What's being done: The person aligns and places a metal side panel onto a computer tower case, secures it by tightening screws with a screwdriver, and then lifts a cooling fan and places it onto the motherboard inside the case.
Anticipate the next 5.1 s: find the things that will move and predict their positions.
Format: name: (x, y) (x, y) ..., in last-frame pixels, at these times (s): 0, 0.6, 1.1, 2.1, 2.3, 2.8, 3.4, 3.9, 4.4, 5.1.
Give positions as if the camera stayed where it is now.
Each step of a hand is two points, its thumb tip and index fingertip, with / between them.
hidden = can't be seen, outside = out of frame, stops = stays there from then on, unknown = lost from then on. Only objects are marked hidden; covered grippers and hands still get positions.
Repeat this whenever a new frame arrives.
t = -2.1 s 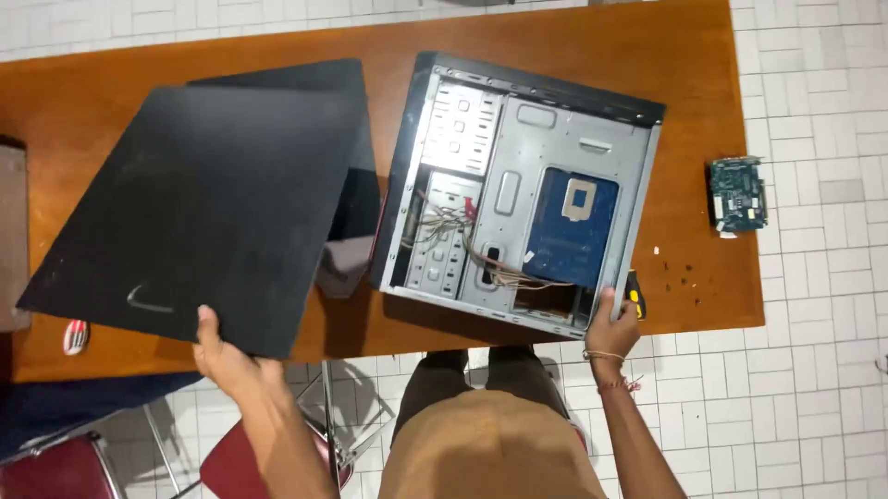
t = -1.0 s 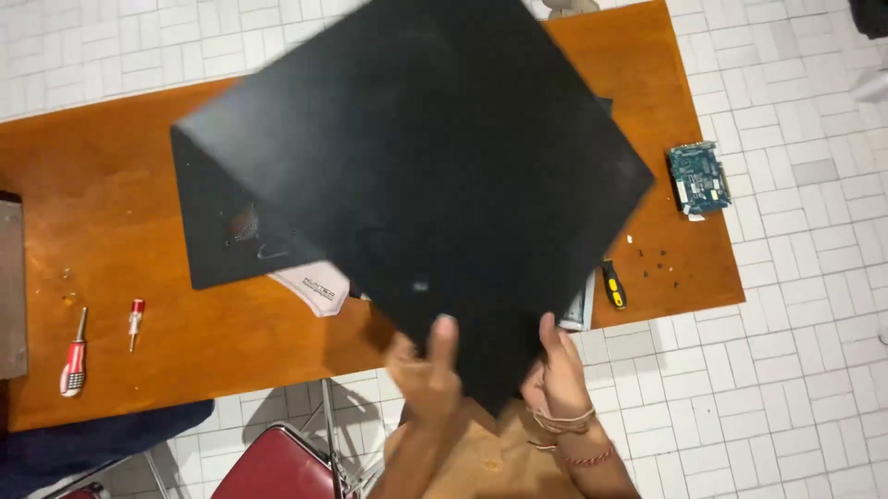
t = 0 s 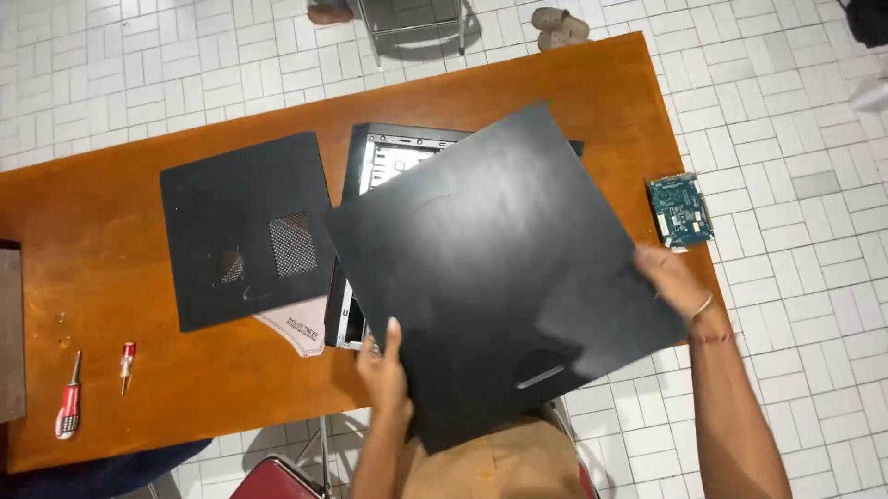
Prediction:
solid black metal side panel: (499, 270) (476, 270) (484, 263) (483, 266) (488, 266) (470, 270) (469, 271) (464, 273) (464, 270) (471, 256)
left hand: (393, 322)/(393, 320) (417, 344)/(403, 334) (341, 305)/(330, 296) (397, 304)/(355, 292) (392, 297)/(361, 304) (376, 285)/(347, 287) (378, 276)/(346, 280) (367, 276)/(339, 275) (390, 281)/(312, 261) (384, 280)/(327, 265)
right hand: (633, 255)/(620, 255) (581, 286)/(587, 286) (582, 249)/(595, 242) (575, 251)/(593, 247) (579, 254)/(595, 245) (563, 261)/(578, 250) (560, 262)/(586, 251) (558, 262)/(583, 246) (553, 255)/(568, 258) (563, 240)/(582, 240)

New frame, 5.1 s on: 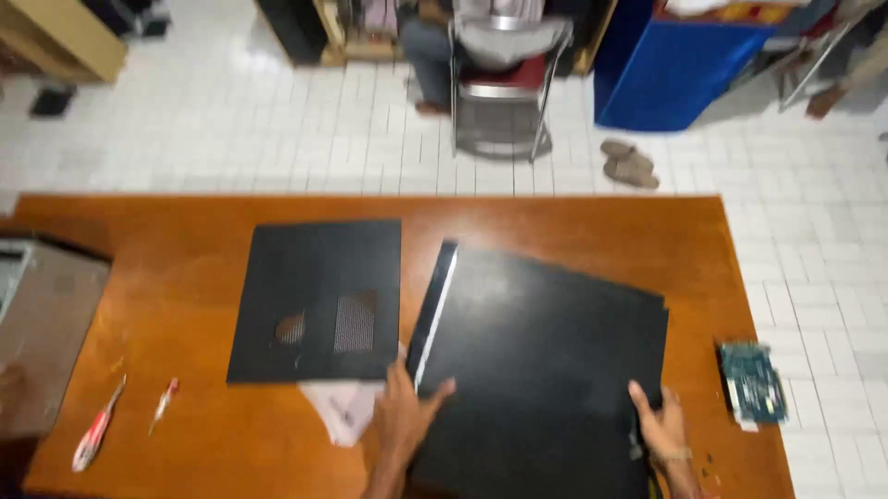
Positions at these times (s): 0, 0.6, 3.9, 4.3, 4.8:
solid black metal side panel: (538, 377) (539, 382) (486, 393) (482, 402) (477, 398)
computer tower case: (527, 371) (529, 376) (476, 392) (474, 400) (470, 394)
left hand: (452, 383)/(398, 353) (448, 325)/(411, 304) (402, 449)/(346, 447) (395, 467)/(348, 465) (390, 461)/(344, 455)
right hand: (633, 383)/(649, 384) (714, 357)/(699, 353) (573, 488)/(614, 467) outside/(616, 484) (621, 490)/(613, 493)

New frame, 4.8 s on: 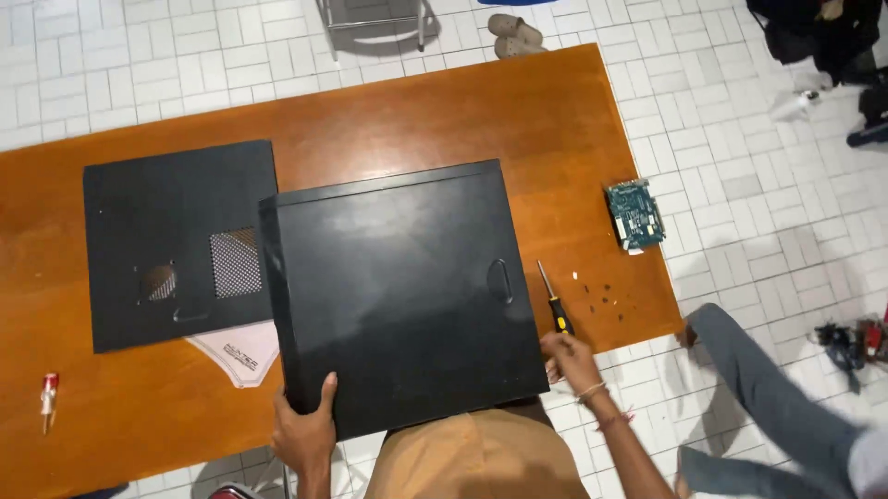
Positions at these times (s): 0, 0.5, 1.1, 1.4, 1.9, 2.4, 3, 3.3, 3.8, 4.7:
small black screw: hidden hidden hidden (567, 228) (512, 191) (510, 189) (509, 186) stops
right hand: (546, 340)/(541, 344) (605, 315)/(606, 313) (611, 301)/(603, 301) (565, 232)/(566, 226) (513, 195)/(511, 185) (512, 194)/(509, 186) (510, 189)/(509, 186) (512, 191)/(510, 186) (510, 188)/(513, 179) (508, 188)/(515, 178)

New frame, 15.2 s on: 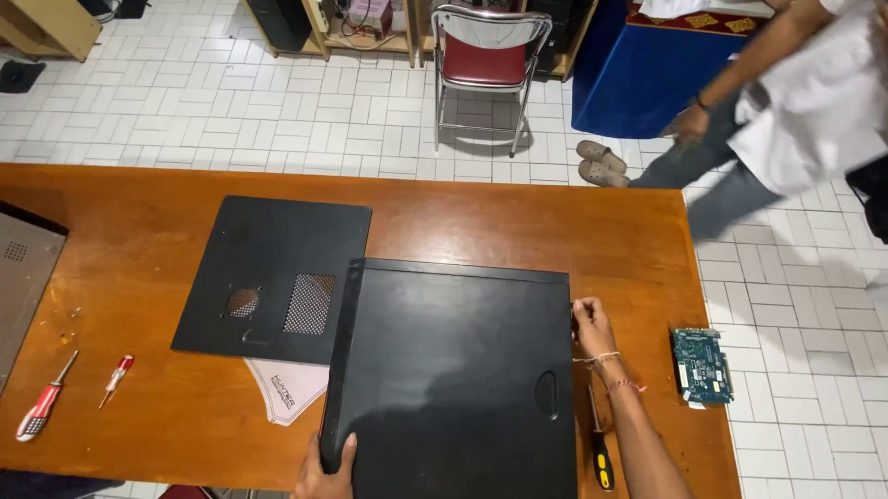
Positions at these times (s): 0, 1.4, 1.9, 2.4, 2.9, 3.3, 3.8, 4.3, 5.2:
small black screw: (574, 305) (571, 299) (568, 297) (567, 298) (569, 298) (570, 299) (570, 290) (558, 286) (558, 286)
right hand: (576, 301)/(574, 312) (572, 298)/(567, 299) (569, 293)/(565, 299) (570, 293)/(565, 303) (569, 294)/(565, 304) (570, 296)/(572, 312) (571, 289)/(574, 304) (696, 431)/(699, 435) (613, 463)/(617, 446)

